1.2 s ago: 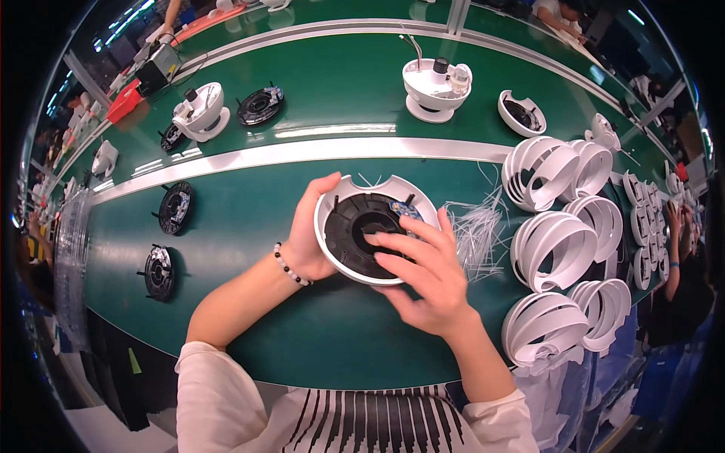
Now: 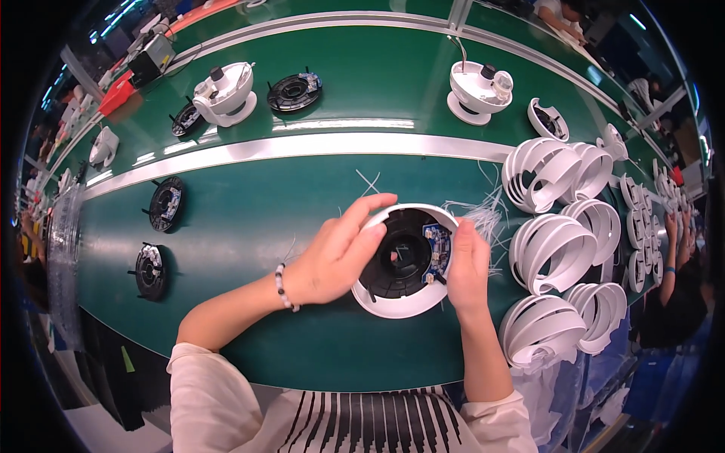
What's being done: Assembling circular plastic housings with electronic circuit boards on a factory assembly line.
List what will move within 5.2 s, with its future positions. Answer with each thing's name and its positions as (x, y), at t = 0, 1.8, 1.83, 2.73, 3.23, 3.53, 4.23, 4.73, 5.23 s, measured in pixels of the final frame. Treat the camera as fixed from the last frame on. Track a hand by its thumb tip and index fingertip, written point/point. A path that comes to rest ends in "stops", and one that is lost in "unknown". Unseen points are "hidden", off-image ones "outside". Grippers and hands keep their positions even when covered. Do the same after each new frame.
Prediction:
white housing with black circuit disc: (404, 260) (481, 65) (497, 83) stops
black disc with circuit board: (294, 93) (294, 93) (294, 93) (414, 89) (281, 179) (228, 177) (311, 243) (308, 254) (312, 263)
white plastic housing ring: (544, 330) (544, 330) (544, 330) (543, 337) (371, 342) (343, 329) (369, 236) (353, 258) (334, 266)
left hand: (376, 227)/(393, 203) (420, 64)/(414, 68) (423, 64)/(411, 65) (394, 80)/(381, 59) (287, 163)/(304, 143) (257, 157)/(277, 137) (327, 220)/(340, 186) (306, 194)/(361, 214) (305, 196)/(366, 219)
right hand: (463, 223)/(436, 218) (485, 283)/(496, 233) (487, 284)/(497, 235) (553, 324)/(560, 321) (365, 395)/(349, 390) (328, 386)/(342, 357) (345, 285)/(430, 198) (349, 329)/(396, 207) (333, 319)/(359, 208)

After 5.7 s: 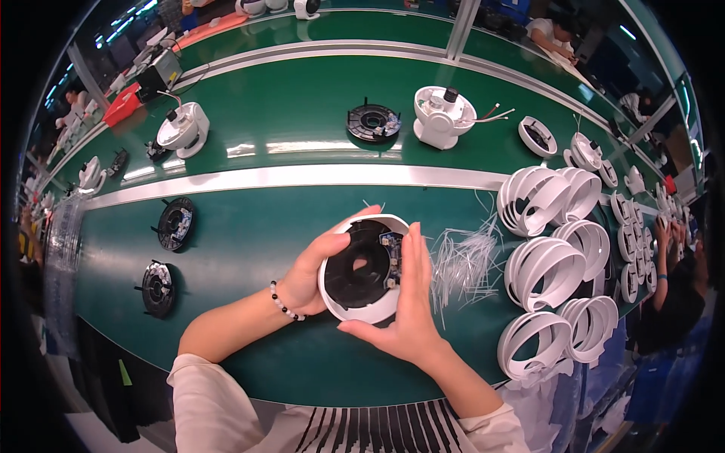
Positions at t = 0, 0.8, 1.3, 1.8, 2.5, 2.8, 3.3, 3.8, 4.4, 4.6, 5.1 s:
black disc with circuit board: (365, 265) (316, 119) stops
white plastic housing ring: (366, 272) (316, 118) stops
black disc with circuit board: (373, 122) (373, 122) (380, 127) (368, 193) (359, 191) (366, 188) (375, 206) (373, 254) (369, 268) (367, 270) (367, 275)
white plastic housing ring: (537, 344) (537, 344) (537, 344) (549, 363) (357, 340) (360, 341) (412, 266) (378, 256) (376, 268) (374, 269) (377, 276)
left hand: (347, 234)/(378, 214) (271, 105)/(261, 88) (372, 114)/(366, 96) (348, 186)/(348, 164) (335, 200)/(327, 179) (345, 201)/(337, 175) (353, 220)/(346, 190) (336, 204)/(390, 224) (346, 213)/(388, 232) (343, 217)/(385, 231) (355, 217)/(393, 242)
right hand: (344, 327)/(411, 235) (362, 341)/(400, 282) (467, 414)/(493, 400) (565, 348)/(571, 347) (356, 383)/(372, 309) (362, 386)/(367, 306) (372, 315)/(476, 222) (354, 306)/(430, 211) (364, 327)/(414, 221) (361, 323)/(419, 217) (369, 337)/(406, 219)

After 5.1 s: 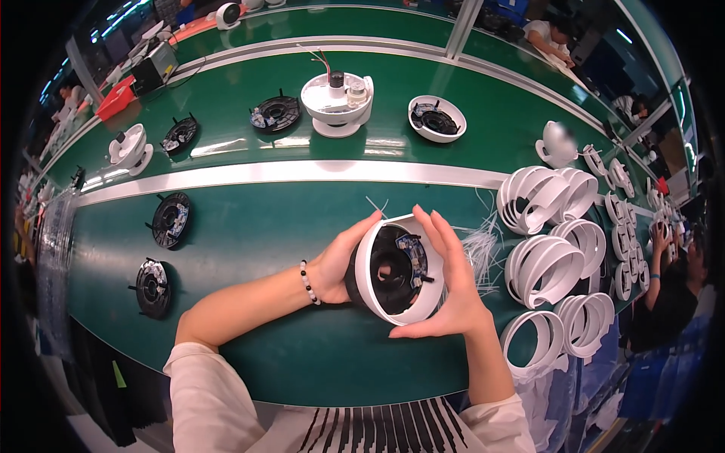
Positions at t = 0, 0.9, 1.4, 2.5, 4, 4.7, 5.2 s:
black disc with circuit board: (387, 270) (384, 286) (385, 264) (316, 198) (293, 203) stops
white plastic housing ring: (400, 271) (385, 290) (382, 267) (312, 199) (292, 201) stops
black disc with circuit board: (275, 113) (275, 113) (275, 113) (275, 113) (412, 153) (371, 167) (392, 225)
white plastic housing ring: (535, 342) (535, 342) (535, 342) (535, 342) (580, 366) (380, 351) (425, 234)
left hand: (376, 211)/(412, 237) (357, 208)/(407, 245) (370, 229)/(402, 233) (289, 166)/(298, 167) (388, 140)/(388, 115) (361, 177)/(366, 149) (392, 285)/(402, 203)
right hand: (395, 332)/(435, 215) (395, 339)/(402, 241) (370, 310)/(422, 223) (525, 358)/(539, 351) (535, 414)/(565, 417) (377, 393)/(377, 317) (409, 273)/(484, 199)

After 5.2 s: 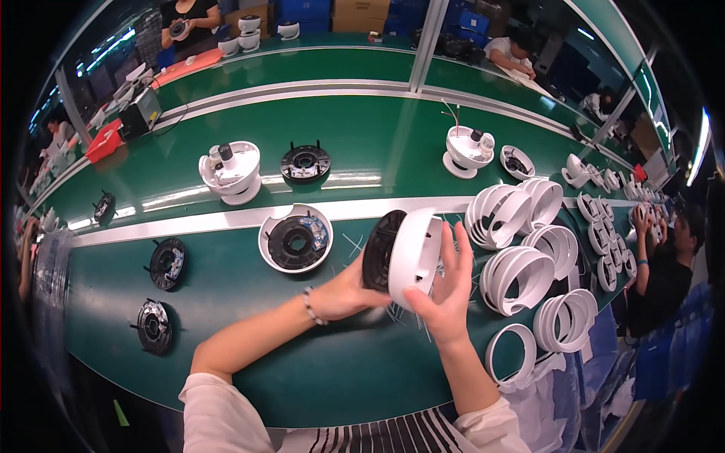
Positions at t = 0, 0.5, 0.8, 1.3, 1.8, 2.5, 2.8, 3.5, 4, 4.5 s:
black disc with circuit board: (387, 254) (402, 270) (393, 278) (390, 272) (379, 278) (393, 260) (382, 228) stops
white plastic housing ring: (416, 259) (424, 261) (410, 272) (396, 274) (381, 279) (395, 259) (383, 228) (382, 222) stops
black disc with circuit board: (305, 164) (305, 164) (305, 164) (305, 164) (305, 164) (305, 164) (305, 164) (415, 160) (425, 140) (308, 197)
white plastic housing ring: (511, 354) (511, 354) (511, 354) (511, 354) (511, 354) (511, 354) (506, 353) (495, 359) (366, 380) (365, 376)
left hand: (392, 304)/(394, 234) (375, 236)/(411, 244) (372, 245)/(405, 243) (362, 234)/(403, 239) (336, 219)/(400, 242) (369, 223)/(391, 219) (376, 191)/(381, 195) (400, 146)/(400, 128) (409, 127)/(403, 109) (293, 187)/(294, 165)
right hand: (407, 291)/(463, 223) (424, 303)/(461, 224) (399, 319)/(450, 227) (377, 309)/(434, 236) (373, 326)/(413, 233) (372, 322)/(434, 261) (481, 355)/(495, 357) (510, 384)/(515, 384) (400, 416)/(413, 395) (367, 416)/(356, 348)

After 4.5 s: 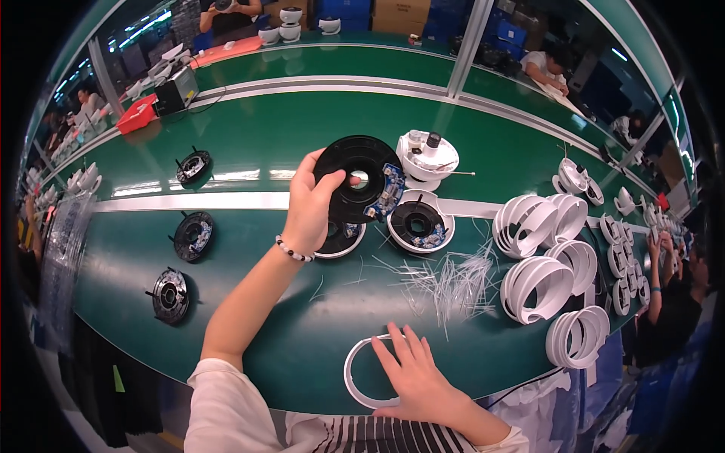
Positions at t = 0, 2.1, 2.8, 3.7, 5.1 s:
black disc with circuit board: (419, 224) (419, 224) (419, 224) (419, 224) (246, 152)
white plastic housing ring: (420, 223) (420, 223) (420, 223) (420, 223) (246, 152)
black disc with circuit board: (359, 179) (356, 228) (430, 228) (457, 151) (488, 147)
white plastic housing ring: (378, 371) (382, 254) (415, 248) (451, 151) (488, 147)
left hand: (341, 170)/(342, 150) (363, 214)/(410, 213) (381, 249)/(413, 236) (423, 146)/(393, 153) (229, 151)/(228, 162)
right hand: (378, 410)/(379, 339) (380, 314)/(445, 223) (370, 302)/(453, 230) (405, 291)/(447, 242) (394, 308)/(409, 276)

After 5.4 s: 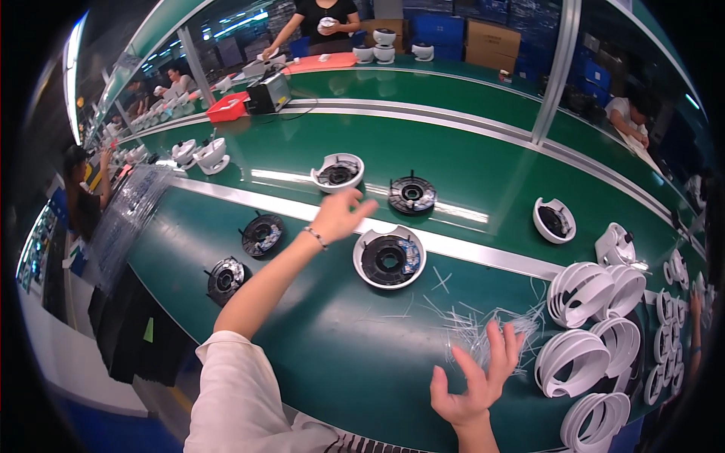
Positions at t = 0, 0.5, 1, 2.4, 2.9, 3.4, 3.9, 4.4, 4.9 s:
black disc with circuit board: (389, 259) (360, 226) (262, 169) (291, 170) stops
white plastic housing ring: (389, 257) (360, 224) (262, 169) (291, 169) stops
black disc with circuit board: (411, 195) (411, 195) (411, 195) (432, 249) (423, 264) (435, 332) (419, 336) (413, 317) (417, 332)
white plastic housing ring: (573, 362) (573, 362) (574, 366) (427, 394) (417, 394) (442, 339) (462, 334) (464, 325) (424, 336)
left hand: (370, 206)/(358, 196) (342, 209)/(352, 205) (254, 169)/(255, 168) (421, 234)/(422, 218) (414, 249)/(418, 233) (422, 304)/(454, 312) (425, 294)/(466, 302) (411, 264)/(458, 289) (398, 269)/(455, 304)
right hand: (439, 368)/(454, 350) (448, 381)/(445, 372) (504, 401)/(524, 390) (427, 438)/(428, 434) (398, 429)/(425, 370) (435, 386)/(479, 303) (401, 375)/(485, 299) (425, 360)/(502, 286) (390, 368)/(460, 299)

